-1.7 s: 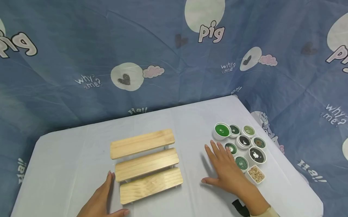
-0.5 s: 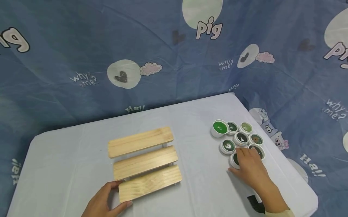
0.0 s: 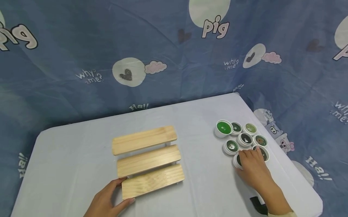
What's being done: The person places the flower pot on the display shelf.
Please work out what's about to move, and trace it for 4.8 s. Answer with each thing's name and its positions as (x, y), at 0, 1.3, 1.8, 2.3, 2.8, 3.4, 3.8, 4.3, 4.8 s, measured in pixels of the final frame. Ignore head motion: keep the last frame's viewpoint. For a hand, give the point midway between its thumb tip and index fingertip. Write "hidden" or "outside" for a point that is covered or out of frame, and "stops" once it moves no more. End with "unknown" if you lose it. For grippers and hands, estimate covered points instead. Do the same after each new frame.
small white pot with speckled green top: (238, 160) (234, 158) (216, 158) (204, 150) (188, 142) (178, 134) (172, 131) (165, 131) (162, 130)
right hand: (232, 160) (225, 157) (207, 157) (195, 149) (180, 142) (170, 134) (164, 131) (159, 131) (156, 131)

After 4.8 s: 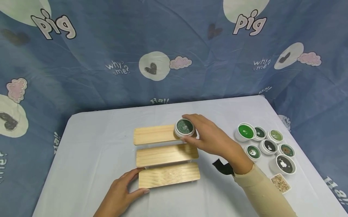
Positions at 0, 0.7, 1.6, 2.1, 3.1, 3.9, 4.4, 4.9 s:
small white pot with speckled green top: (184, 128) (178, 128) (167, 129) (157, 130) (143, 132) stops
right hand: (177, 128) (171, 129) (160, 129) (150, 131) (137, 132) stops

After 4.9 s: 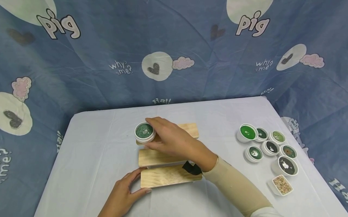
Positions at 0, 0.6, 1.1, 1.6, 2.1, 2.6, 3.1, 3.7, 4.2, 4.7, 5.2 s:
right hand: (141, 132) (148, 132) (160, 134) (171, 137) (183, 137) (197, 139) (210, 143) (232, 148) (246, 147) (247, 149) (247, 151)

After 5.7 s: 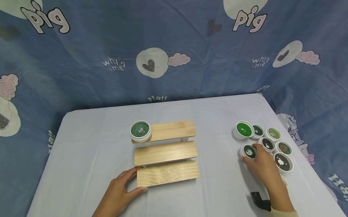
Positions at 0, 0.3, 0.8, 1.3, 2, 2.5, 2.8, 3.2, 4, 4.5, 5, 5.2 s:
small white pot with white-patched green top: (249, 152) (246, 151) (233, 144) (223, 137) (201, 127) (182, 126) (177, 125) (172, 126) (169, 127) stops
right hand: (242, 151) (238, 149) (225, 142) (215, 136) (194, 126) (175, 125) (171, 124) (166, 126) (163, 126) (164, 127) (175, 127) (181, 126)

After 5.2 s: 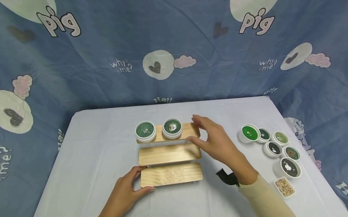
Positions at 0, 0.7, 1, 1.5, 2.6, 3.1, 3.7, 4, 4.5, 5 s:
larger white pot with bright green top: (249, 134) (249, 134) (249, 134) (249, 134) (248, 133) (245, 134) (237, 131) (229, 130) (223, 128) (215, 125)
right hand: (185, 128) (210, 130) (220, 129) (237, 129) (242, 131) (240, 131) (230, 128) (223, 128) (216, 126) (209, 122)

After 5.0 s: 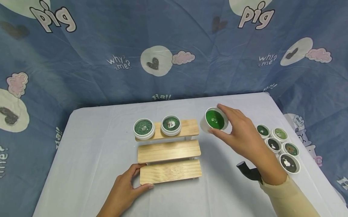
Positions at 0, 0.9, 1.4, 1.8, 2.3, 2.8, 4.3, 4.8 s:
larger white pot with bright green top: (214, 121) (203, 120) (199, 119) (195, 120) stops
right hand: (208, 119) (196, 117) (193, 116) (188, 117) (185, 117) (187, 117) (226, 126) (237, 127)

